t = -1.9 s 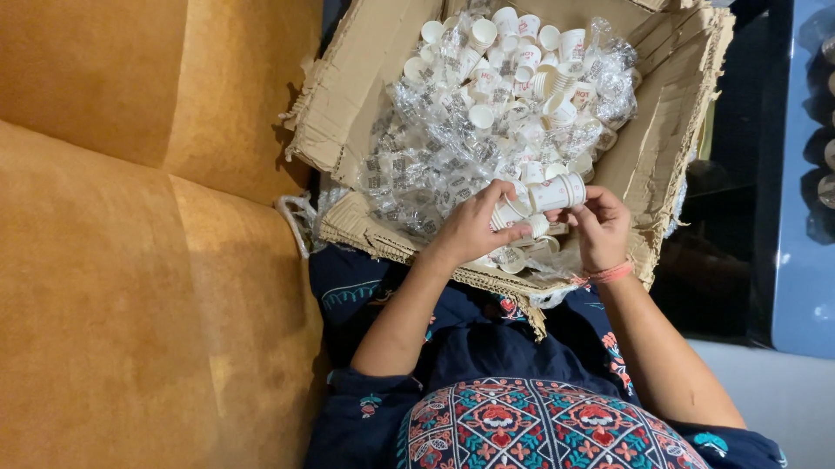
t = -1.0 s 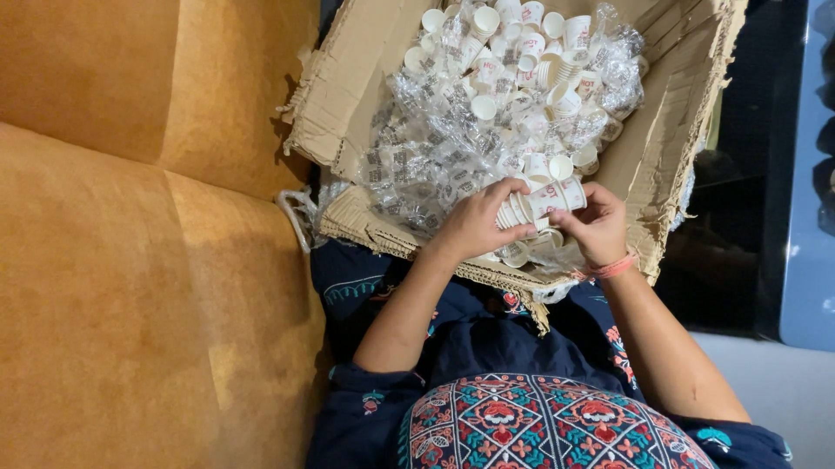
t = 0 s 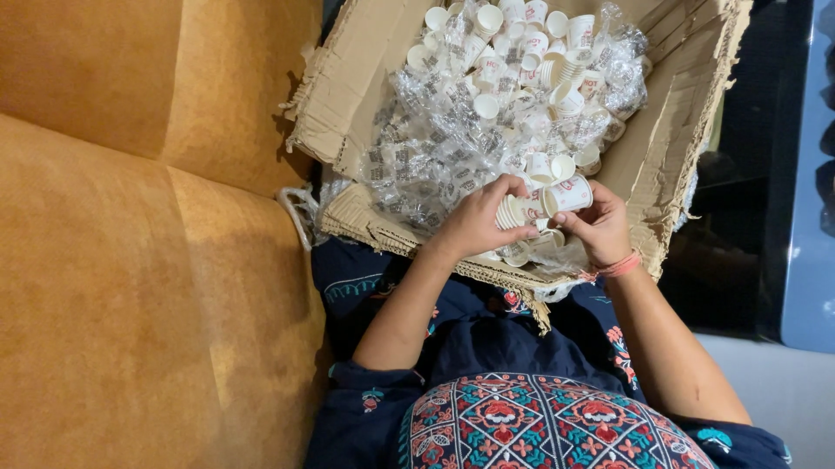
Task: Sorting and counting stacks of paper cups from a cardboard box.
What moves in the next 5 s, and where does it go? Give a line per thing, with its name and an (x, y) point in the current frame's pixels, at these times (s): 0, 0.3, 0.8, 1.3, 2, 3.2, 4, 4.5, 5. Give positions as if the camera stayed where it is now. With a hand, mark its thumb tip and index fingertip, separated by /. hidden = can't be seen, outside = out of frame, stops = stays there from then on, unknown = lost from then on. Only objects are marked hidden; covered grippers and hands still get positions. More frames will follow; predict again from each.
stack of white paper cups: (518, 212) (519, 220) (517, 215) (510, 193) (524, 207) (519, 217) (498, 194) (496, 192) (469, 159)
few nested printed paper cups: (568, 195) (552, 207) (528, 211) hidden hidden hidden hidden hidden hidden
left hand: (536, 233)/(522, 188) (541, 248)/(549, 187) (538, 243)/(529, 167) (526, 209)/(511, 175) (531, 236)/(534, 179) (539, 249)/(542, 180) (517, 208)/(505, 171) (515, 201)/(493, 132) (488, 165)/(461, 135)
right hand: (559, 216)/(565, 190) (552, 227)/(554, 208) (550, 221)/(538, 210) (537, 238)/(515, 214) (555, 192)/(557, 188) (527, 204)/(532, 196) (586, 112)/(586, 112) (523, 178)/(522, 166) (566, 168)/(534, 169)

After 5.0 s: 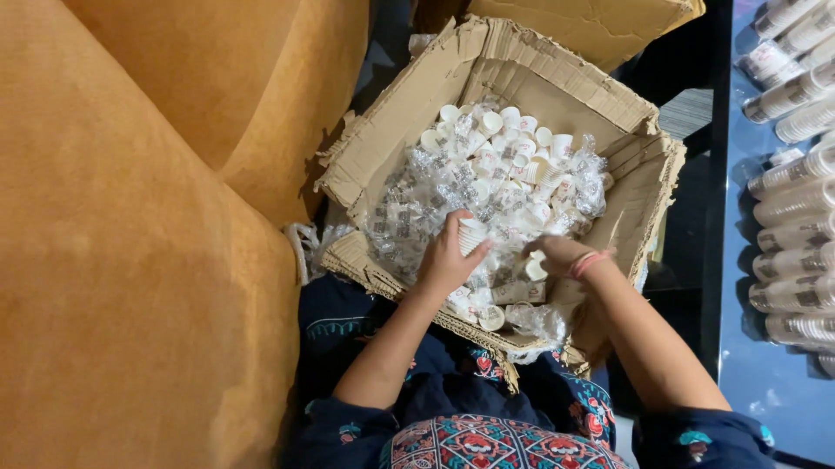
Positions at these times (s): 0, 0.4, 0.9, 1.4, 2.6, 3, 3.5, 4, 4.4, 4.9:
stack of white paper cups: (471, 236) (476, 242) (481, 246) (476, 247) (476, 252) (478, 251) (479, 253) stops
white printed paper cup: hidden hidden hidden (564, 210) (553, 208) (548, 199) (544, 207) (512, 234) (507, 248) hidden
left hand: (487, 244)/(467, 215) (492, 250)/(472, 217) (493, 254)/(478, 224) (488, 256)/(473, 228) (491, 262)/(481, 232) (494, 263)/(482, 233) (492, 265)/(480, 234) (498, 275)/(484, 224) (497, 279)/(486, 220) (497, 276)/(486, 218)
right hand: (547, 262)/(520, 258) (525, 254)/(521, 239) (542, 221)/(540, 210) (557, 218)/(569, 197) (556, 210)/(560, 195) (559, 212)/(561, 192) (553, 215)/(557, 197) (529, 239)/(529, 218) (522, 250)/(522, 232) (537, 237)/(526, 231)

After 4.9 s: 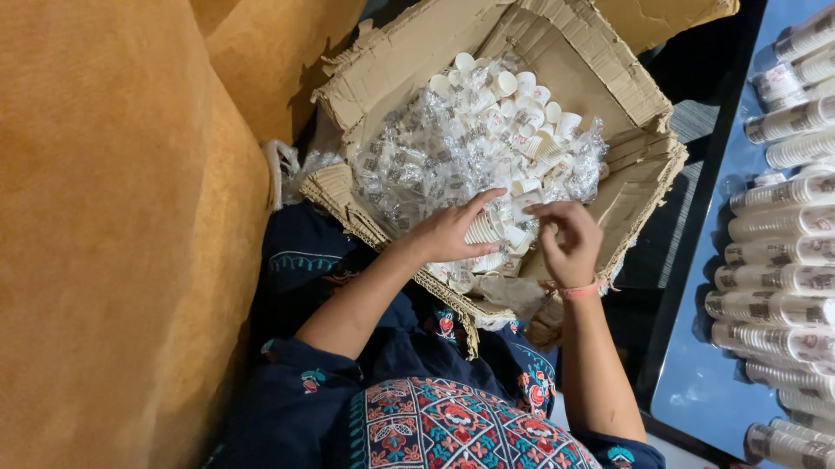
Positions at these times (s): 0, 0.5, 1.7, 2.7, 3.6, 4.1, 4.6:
left hand: (494, 252)/(499, 190) (501, 248)/(510, 183) (498, 248)/(505, 186) (492, 248)/(494, 199) (492, 257)/(505, 198) (494, 259)/(517, 201) (496, 260)/(517, 202)
right hand: (547, 223)/(538, 214) (528, 217)/(523, 200) (520, 228)/(513, 218) (540, 225)/(552, 208) (530, 234)/(522, 226) (529, 230)/(524, 227) (532, 234)/(535, 213)

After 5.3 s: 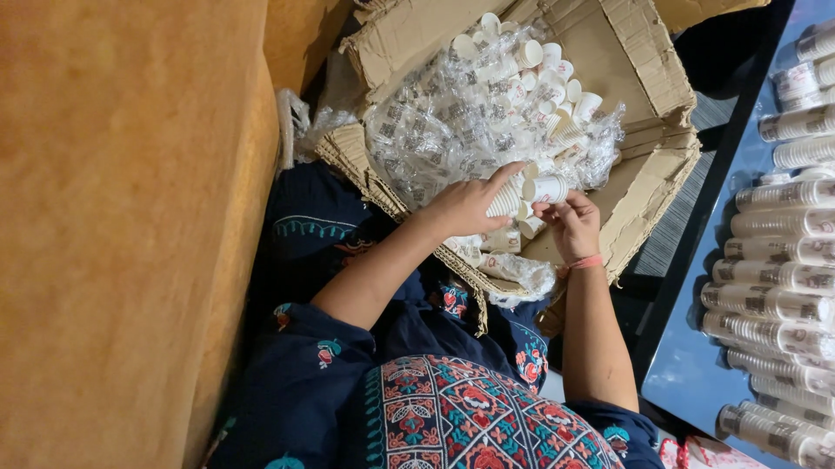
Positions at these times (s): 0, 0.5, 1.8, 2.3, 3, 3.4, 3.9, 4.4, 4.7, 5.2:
stack of white paper cups: (506, 197) (512, 203) (502, 207) (502, 208) (497, 219) (493, 214) (493, 213) (487, 214) (482, 210) (479, 224)
left hand: (509, 224)/(521, 159) (505, 230)/(533, 172) (496, 233)/(520, 171) (500, 231)/(520, 187) (498, 238)/(513, 193) (497, 234)/(507, 186) (496, 234)/(508, 186) (491, 234)/(500, 177) (485, 229)/(487, 176) (483, 246)/(484, 189)
right hand: (561, 202)/(552, 192) (542, 210)/(548, 193) (554, 207)/(554, 199) (522, 207)/(528, 192) (555, 203)/(574, 192) (523, 225)/(536, 206) (512, 230)/(508, 215) (516, 210)/(510, 199) (515, 217)/(519, 184) (514, 221)/(509, 190)

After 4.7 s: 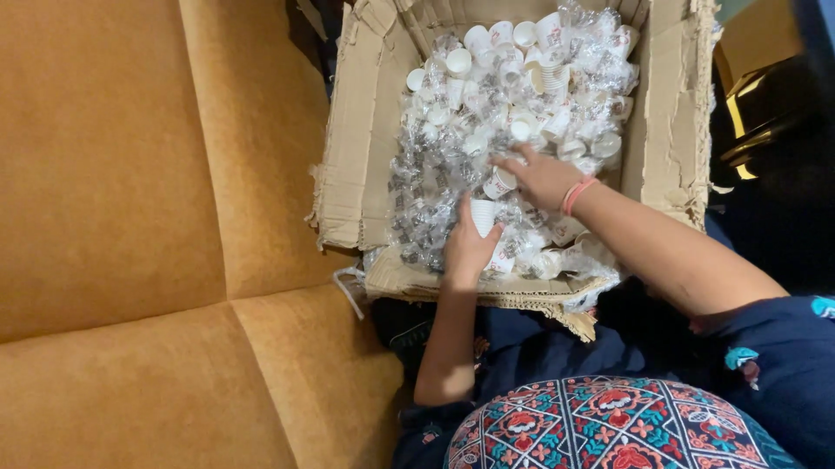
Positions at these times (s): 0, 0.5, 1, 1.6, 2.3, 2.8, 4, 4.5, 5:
left hand: (500, 227)/(462, 190) (511, 240)/(473, 198) (511, 232)/(463, 185) (496, 223)/(466, 195) (493, 224)/(461, 196) (488, 222)/(458, 195) (486, 230)/(457, 202) stops
right hand: (518, 191)/(494, 165) (509, 203)/(477, 189) (513, 200)/(473, 178) (522, 178)/(498, 148) (510, 201)/(476, 176) (527, 179)/(520, 170) (500, 215)/(500, 194) (509, 206)/(512, 202) (503, 182)/(511, 177)

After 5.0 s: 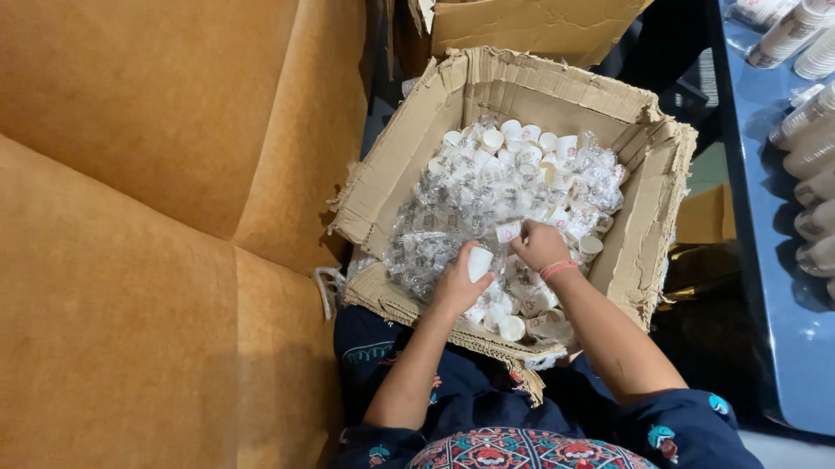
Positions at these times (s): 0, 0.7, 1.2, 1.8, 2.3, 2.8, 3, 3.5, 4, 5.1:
stack of white paper cups: (479, 263) (481, 262) (482, 260) (482, 256) (481, 258) (494, 274) (495, 273) (492, 266) (493, 272) (510, 278)
white printed paper cup: hidden hidden hidden hidden hidden hidden hidden (544, 222) (501, 255) hidden
left hand: (492, 275)/(473, 239) (495, 274)/(468, 237) (495, 274)/(480, 233) (493, 273)/(479, 231) (492, 273)/(478, 230) (501, 291)/(493, 236) (504, 296)/(493, 236) (500, 290)/(492, 240) (502, 293)/(496, 238) (509, 296)/(503, 254)
right hand: (515, 239)/(522, 238) (514, 238)/(503, 237) (527, 224)/(517, 221) (525, 227)/(517, 222) (525, 226)/(521, 219) (523, 231)/(523, 226) (517, 242)/(517, 235) (549, 212)/(552, 217) (504, 257)/(502, 269) (524, 289)/(534, 255)

